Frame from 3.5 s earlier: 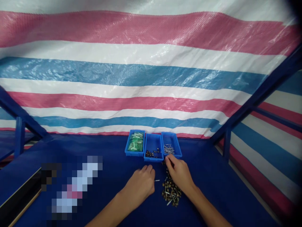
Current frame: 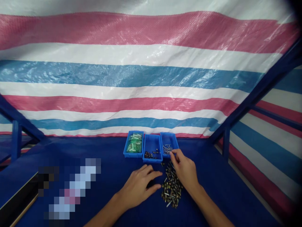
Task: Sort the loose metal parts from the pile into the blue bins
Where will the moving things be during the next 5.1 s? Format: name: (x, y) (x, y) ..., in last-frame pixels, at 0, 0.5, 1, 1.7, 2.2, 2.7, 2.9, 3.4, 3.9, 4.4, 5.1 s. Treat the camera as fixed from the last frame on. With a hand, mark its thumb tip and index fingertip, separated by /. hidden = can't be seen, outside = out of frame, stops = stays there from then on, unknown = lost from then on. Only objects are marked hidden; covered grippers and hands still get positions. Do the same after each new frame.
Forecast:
small brass fitting: hidden hidden hidden hidden (160, 180) (159, 178) hidden hidden hidden (157, 176) (156, 171)
left hand: (159, 186)/(162, 175) (158, 185)/(163, 184) (159, 188)/(167, 187) (160, 188)/(163, 189) (158, 180)/(161, 182) (157, 178)/(161, 179) (157, 178)/(161, 179) (157, 177)/(160, 177) (154, 174)/(152, 181) (156, 177)/(158, 178) (154, 173)/(160, 170)
right hand: (172, 153)/(172, 154) (171, 154)/(170, 153) (165, 159)/(164, 160) (162, 159)/(164, 164) (163, 158)/(165, 166) (162, 158)/(164, 166) (163, 158)/(164, 166) (163, 158)/(165, 166) (164, 157)/(166, 165) (169, 154)/(168, 159) (169, 154)/(168, 159)

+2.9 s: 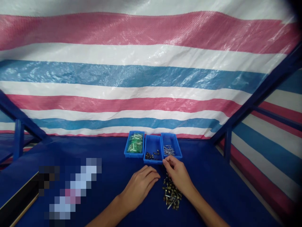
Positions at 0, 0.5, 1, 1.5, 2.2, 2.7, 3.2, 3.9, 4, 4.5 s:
small brass fitting: hidden hidden hidden (158, 176) (157, 171) (156, 172) (156, 170) (153, 166) (153, 167) (151, 165)
left hand: (157, 178)/(161, 179) (157, 178)/(161, 178) (154, 174)/(153, 182) (157, 177)/(158, 179) (154, 174)/(160, 171) (153, 173)/(156, 175) (152, 170)/(157, 168) (149, 169)/(151, 171) (150, 170)/(150, 175) (150, 166)/(152, 164)
right hand: (163, 159)/(165, 166) (164, 159)/(165, 167) (165, 158)/(166, 166) (170, 155)/(169, 160) stops

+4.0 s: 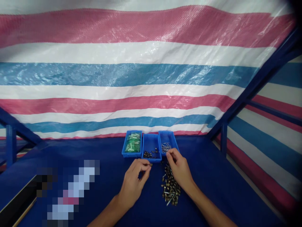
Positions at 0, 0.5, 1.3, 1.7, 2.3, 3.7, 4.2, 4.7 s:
small brass fitting: (151, 165) (149, 163) (142, 156) (143, 156) (142, 156) (144, 158) (145, 153) (148, 149)
left hand: (148, 168)/(148, 174) (148, 165)/(150, 163) (141, 158)/(143, 159) (140, 159)/(144, 156) (140, 159)/(143, 159) (144, 161)/(144, 163) (144, 157)/(145, 157) (146, 152)/(147, 153)

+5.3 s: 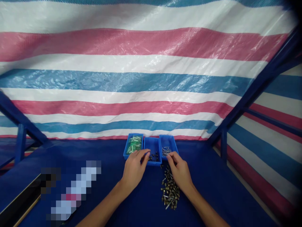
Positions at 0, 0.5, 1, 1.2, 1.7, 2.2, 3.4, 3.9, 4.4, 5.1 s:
small brass fitting: hidden hidden hidden hidden hidden hidden (159, 180) (158, 177) (155, 170) (150, 161)
left hand: (148, 154)/(150, 151) (164, 199)/(166, 183) (142, 153)/(144, 151) (144, 151)/(147, 150) (147, 153)/(150, 152) (145, 149)/(148, 148) (160, 184)/(161, 181) (158, 180)/(161, 179) (155, 171)/(155, 178) (149, 162)/(153, 158)

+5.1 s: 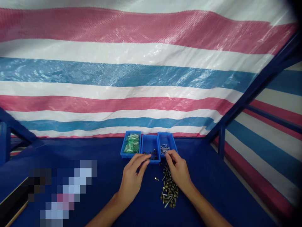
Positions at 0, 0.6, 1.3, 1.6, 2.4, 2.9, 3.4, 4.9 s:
small brass fitting: (148, 160) (147, 157) (148, 158) (154, 166) (149, 161) (148, 161) (149, 161) hidden
left hand: (147, 161)/(152, 156) (145, 159)/(144, 153) (146, 161)/(148, 163) (152, 171)/(153, 169) (147, 165)/(147, 166) (147, 163)/(148, 164) (147, 164)/(150, 162) (157, 181)/(157, 180)

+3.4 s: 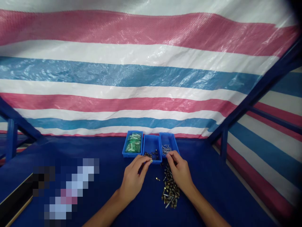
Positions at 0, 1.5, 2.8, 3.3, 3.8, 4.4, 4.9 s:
left hand: (148, 163)/(151, 161) (158, 181)/(158, 180) (144, 145)/(154, 150) (145, 147)/(157, 153) (145, 147)/(157, 153) (154, 168)/(155, 172) (153, 180)/(152, 176)

